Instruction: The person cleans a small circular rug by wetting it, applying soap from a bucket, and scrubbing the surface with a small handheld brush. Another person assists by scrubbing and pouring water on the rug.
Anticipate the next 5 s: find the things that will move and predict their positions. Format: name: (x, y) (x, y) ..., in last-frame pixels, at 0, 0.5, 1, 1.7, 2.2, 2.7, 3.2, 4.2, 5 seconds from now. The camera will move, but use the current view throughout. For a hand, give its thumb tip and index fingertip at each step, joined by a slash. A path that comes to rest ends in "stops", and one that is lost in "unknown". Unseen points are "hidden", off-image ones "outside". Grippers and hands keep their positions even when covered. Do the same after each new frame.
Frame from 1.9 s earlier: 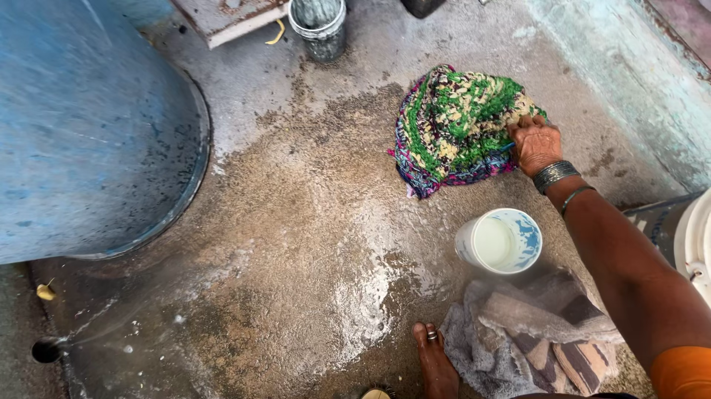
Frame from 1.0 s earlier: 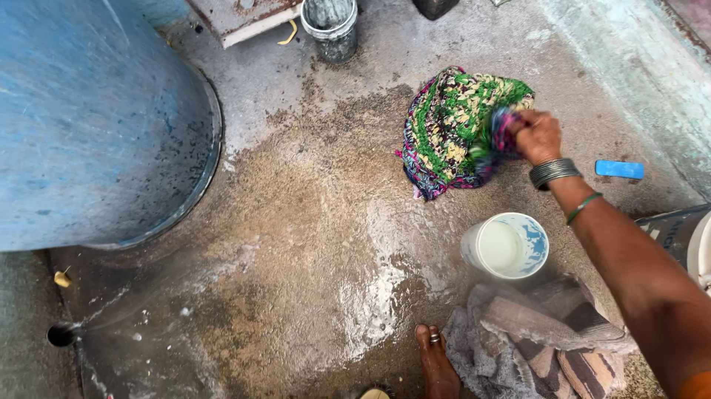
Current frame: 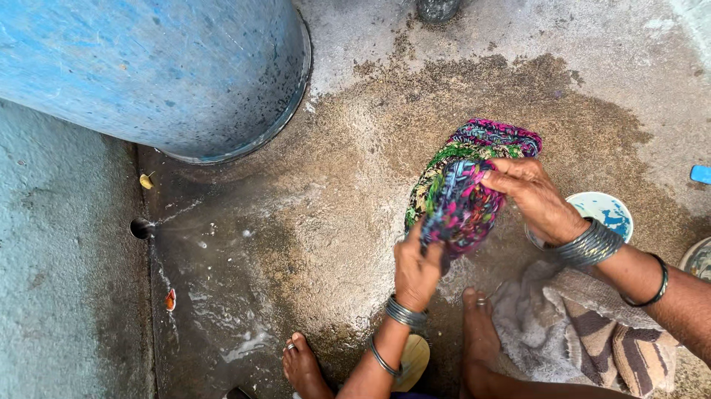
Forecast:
round multicolored woven rug: (467, 188) (457, 213) (414, 257) (376, 120) (388, 237) (391, 239) (385, 228) (384, 208) (380, 212)
left hand: (440, 238)/(428, 215) (431, 232)/(440, 227) (386, 269)/(391, 265) (247, 123)/(226, 136) (315, 294)/(323, 276) (337, 208)/(320, 185) (266, 226)/(260, 226) (276, 175)/(264, 155) (320, 268)/(293, 258)
right hand: (480, 177)/(474, 186) (472, 268)/(487, 217) (453, 273)/(450, 272) (513, 60)/(503, 45) (474, 280)/(470, 271) (455, 200)/(460, 180) (508, 187)/(505, 181) (451, 107)/(452, 84) (429, 305)/(409, 293)

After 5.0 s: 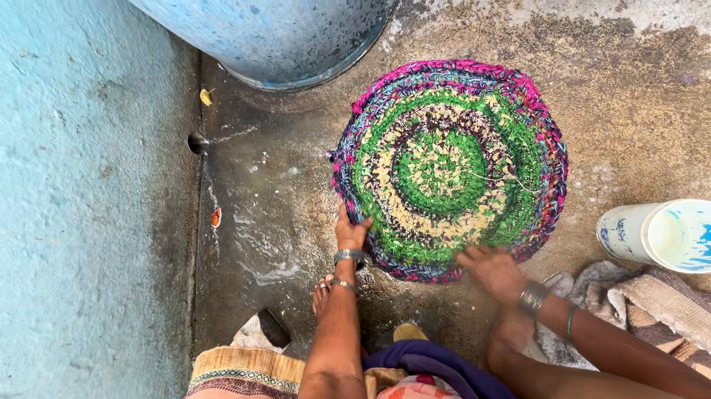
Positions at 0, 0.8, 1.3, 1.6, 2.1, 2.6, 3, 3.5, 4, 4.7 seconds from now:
blue soap bar: hidden hidden outside outside outside outside (637, 226) (627, 201) (462, 207) (462, 207)
small white bucket with blue paint marks: (661, 235) (661, 235) (661, 235) (661, 235) (661, 235) (661, 235) (661, 235) (661, 235) (661, 235) (568, 242)
left hand: (370, 218)/(345, 202) (415, 252)/(393, 214) (415, 255)/(387, 218) (411, 254)/(385, 217) (408, 252)/(381, 216) (420, 251)/(391, 213) (424, 253)/(393, 216) (425, 255)/(394, 218) (427, 254)/(395, 217) (447, 201)/(435, 172)
right hand: (479, 274)/(461, 259) (482, 274)/(467, 263) outside outside outside outside (648, 234)/(643, 228) (616, 207)/(603, 194) (639, 231)/(693, 197) (540, 209)/(531, 213)

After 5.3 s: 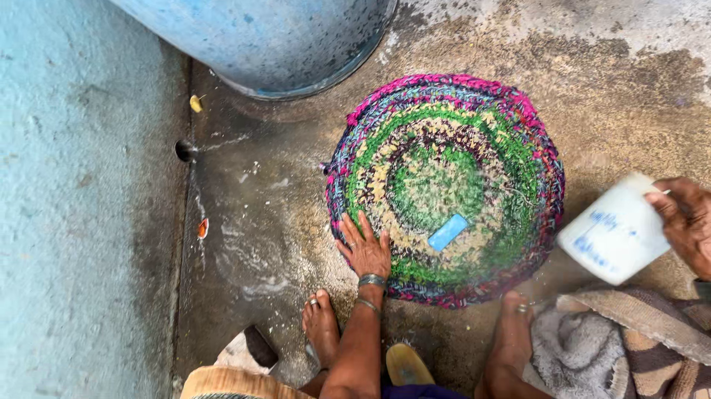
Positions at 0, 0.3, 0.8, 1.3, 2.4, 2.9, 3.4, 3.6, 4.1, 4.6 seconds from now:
blue soap bar: (448, 233) (448, 233) (442, 233) (417, 233) (401, 200) (412, 191) (355, 207) (348, 205) (343, 202) (344, 197)
small white bucket with blue paint marks: (617, 231) (640, 210) (617, 217) stops
left hand: (389, 233)/(364, 210) (399, 261)/(350, 228) (399, 280)/(349, 232) (400, 278)/(348, 232) (401, 275)/(351, 229) (422, 211)/(393, 178) (361, 226)/(358, 203) (363, 219)/(345, 194) (362, 210)/(347, 189) (365, 200)/(345, 181)
right hand: (642, 204)/(636, 204) (633, 213)/(636, 203) (457, 245)/(412, 241) (432, 236)/(397, 224) (414, 221)/(377, 210) (441, 210)/(446, 186) stops

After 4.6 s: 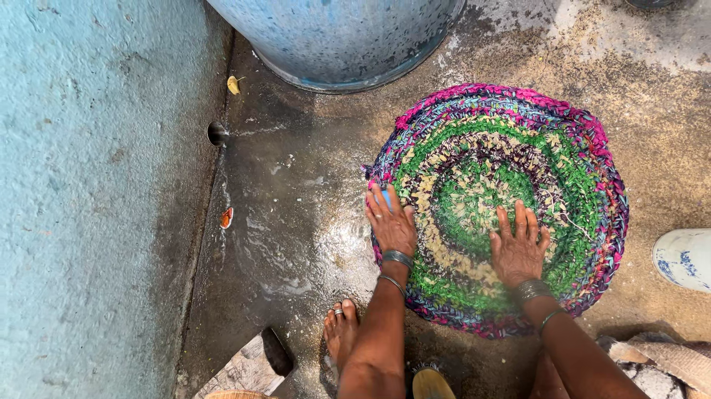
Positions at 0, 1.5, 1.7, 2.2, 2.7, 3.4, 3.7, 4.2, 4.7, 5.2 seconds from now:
blue soap bar: (384, 199) (429, 172) (460, 154) (430, 146) (393, 161) (434, 115) (493, 114) (561, 106) (495, 93) (517, 118)
left hand: (410, 206)/(392, 184) (424, 257)/(409, 228) stops
right hand: (493, 232)/(500, 206) (437, 192)/(421, 176) (453, 171)/(446, 148) (433, 161)/(414, 139) (412, 166)/(394, 147) (450, 132)/(420, 114) (504, 138)/(483, 113) (530, 115)/(543, 88) (478, 108)/(474, 83) (501, 131)/(496, 108)

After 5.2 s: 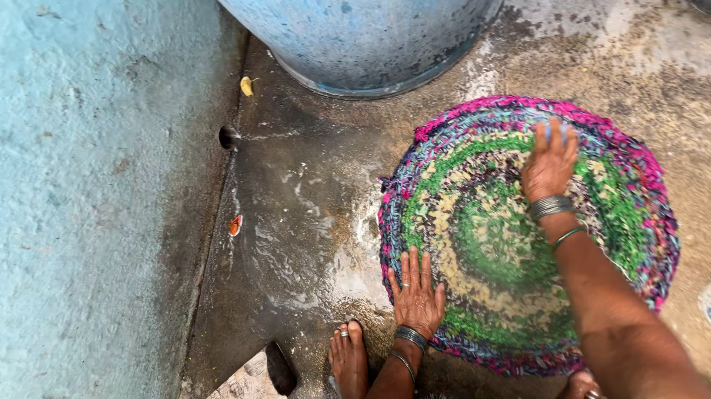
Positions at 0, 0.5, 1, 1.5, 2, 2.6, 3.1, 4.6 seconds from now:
blue soap bar: (554, 134) (518, 168) (429, 185) (387, 203) (422, 300) (496, 336) (573, 342) hidden
left hand: (440, 282)/(425, 251) (438, 283)/(422, 252) (440, 283)/(409, 255) (440, 284)/(410, 255) (412, 251)/(396, 234) (430, 321)/(398, 280) (403, 308)/(399, 287) (480, 306)/(443, 264)
right hand: (535, 148)/(531, 122) (501, 183)/(504, 163) (428, 196)/(419, 180) (401, 219)/(375, 203) (439, 314)/(416, 292) (483, 342)/(468, 324) (553, 367)/(564, 332) (609, 246)/(621, 218)

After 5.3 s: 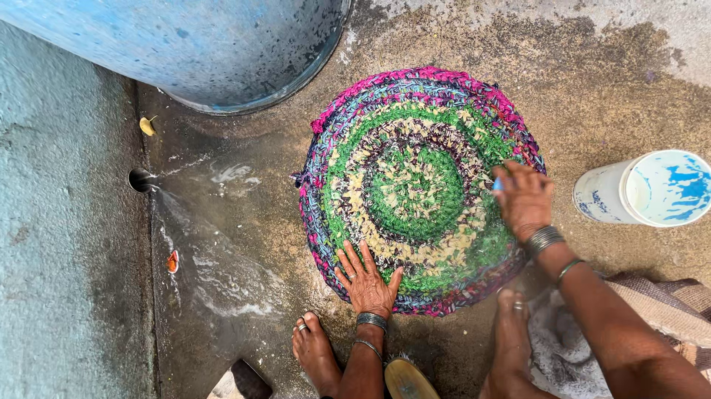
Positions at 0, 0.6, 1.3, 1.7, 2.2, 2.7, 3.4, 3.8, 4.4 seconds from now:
blue soap bar: (499, 185) (496, 148) (503, 140) (470, 137) (443, 139) (435, 163) (696, 233) outside outside
left hand: (402, 267)/(360, 240) (404, 266)/(362, 240) (403, 266)/(361, 240) (403, 266)/(362, 240) (405, 266)/(363, 241) (398, 264)/(358, 238) (395, 261)/(357, 233) (400, 262)/(359, 232) (407, 312)/(395, 280)
right hand: (502, 197)/(491, 174) (486, 162)/(487, 137) (492, 157)/(489, 133) (466, 158)/(454, 140) (440, 152)/(422, 133) (445, 177)/(438, 160) (707, 230)/(700, 205) outside (642, 233)/(642, 210)

